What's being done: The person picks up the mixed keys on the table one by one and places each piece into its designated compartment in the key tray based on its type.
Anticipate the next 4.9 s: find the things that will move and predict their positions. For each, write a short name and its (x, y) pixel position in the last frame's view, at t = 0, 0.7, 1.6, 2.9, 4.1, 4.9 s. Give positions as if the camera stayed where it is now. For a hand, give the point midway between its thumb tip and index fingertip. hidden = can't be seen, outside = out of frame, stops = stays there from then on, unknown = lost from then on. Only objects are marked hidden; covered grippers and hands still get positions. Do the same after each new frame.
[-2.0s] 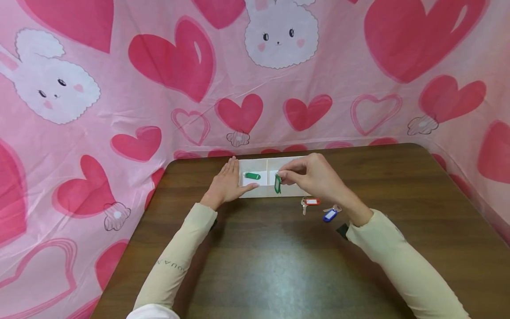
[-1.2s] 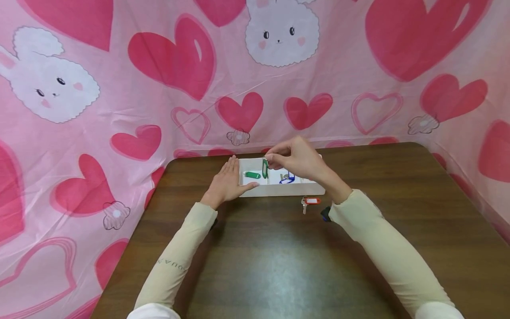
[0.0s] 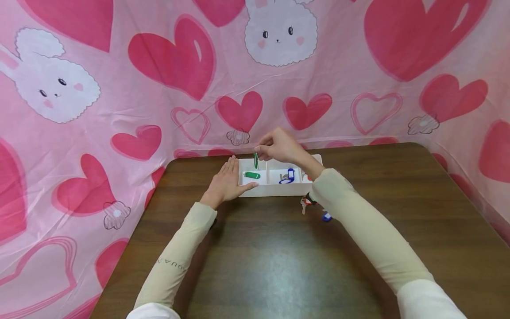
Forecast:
key with green tag: (256, 159) (255, 157) (249, 160) (249, 166) (250, 177) (250, 177)
right hand: (254, 151) (255, 149) (248, 153) (249, 157) (249, 157) (266, 164)

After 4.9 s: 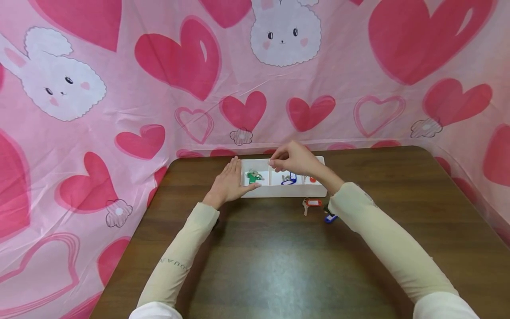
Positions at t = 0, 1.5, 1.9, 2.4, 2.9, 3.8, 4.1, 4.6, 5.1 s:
right hand: (270, 165) (314, 188) (326, 196) (336, 207) (337, 212) stops

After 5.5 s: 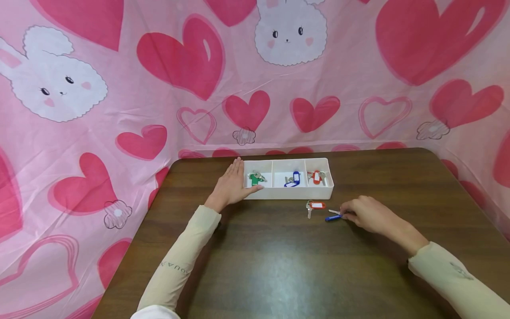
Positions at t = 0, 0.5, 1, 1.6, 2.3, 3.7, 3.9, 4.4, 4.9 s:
key with blue tag: (334, 216) (334, 219) (336, 217) (343, 216) (341, 209) (329, 194) (327, 193) (321, 189) (317, 184)
right hand: (345, 220) (345, 222) (346, 219) (348, 214) (348, 207) (333, 190) (331, 188) (326, 183) (320, 177)

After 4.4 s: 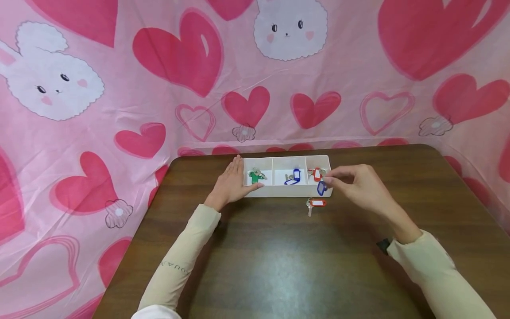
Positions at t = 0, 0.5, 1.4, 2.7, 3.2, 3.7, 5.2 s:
key with blue tag: (321, 187) (318, 182) (312, 175) (295, 165) (292, 163) (288, 161) (283, 164)
right hand: (326, 181) (321, 175) (315, 166) (295, 159) (292, 155) (288, 154) (282, 157)

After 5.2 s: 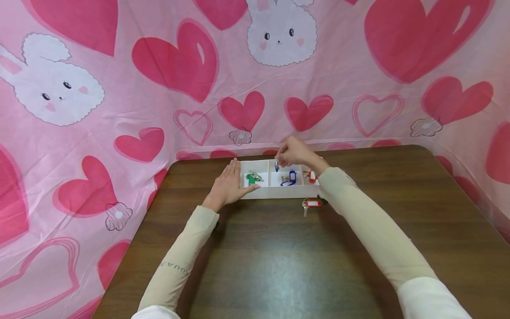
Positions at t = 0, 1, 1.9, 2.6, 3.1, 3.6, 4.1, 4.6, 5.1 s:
key with blue tag: (277, 166) (278, 169) (279, 177) stops
right hand: (277, 159) (278, 163) (283, 163) (290, 172) (296, 180) (302, 188) (305, 194) (307, 205) (305, 210)

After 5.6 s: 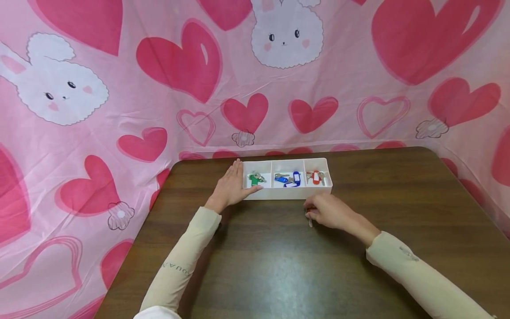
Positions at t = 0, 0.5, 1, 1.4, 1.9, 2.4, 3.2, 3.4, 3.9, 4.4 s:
key with red tag: (310, 218) (309, 216) (309, 217) (309, 217) (309, 219) (309, 217) (305, 212) (306, 209) (313, 200) (319, 189)
right hand: (306, 215) (311, 215) (311, 216) (311, 217) (309, 218) (307, 213) (307, 206) (309, 204) (316, 195) (322, 183)

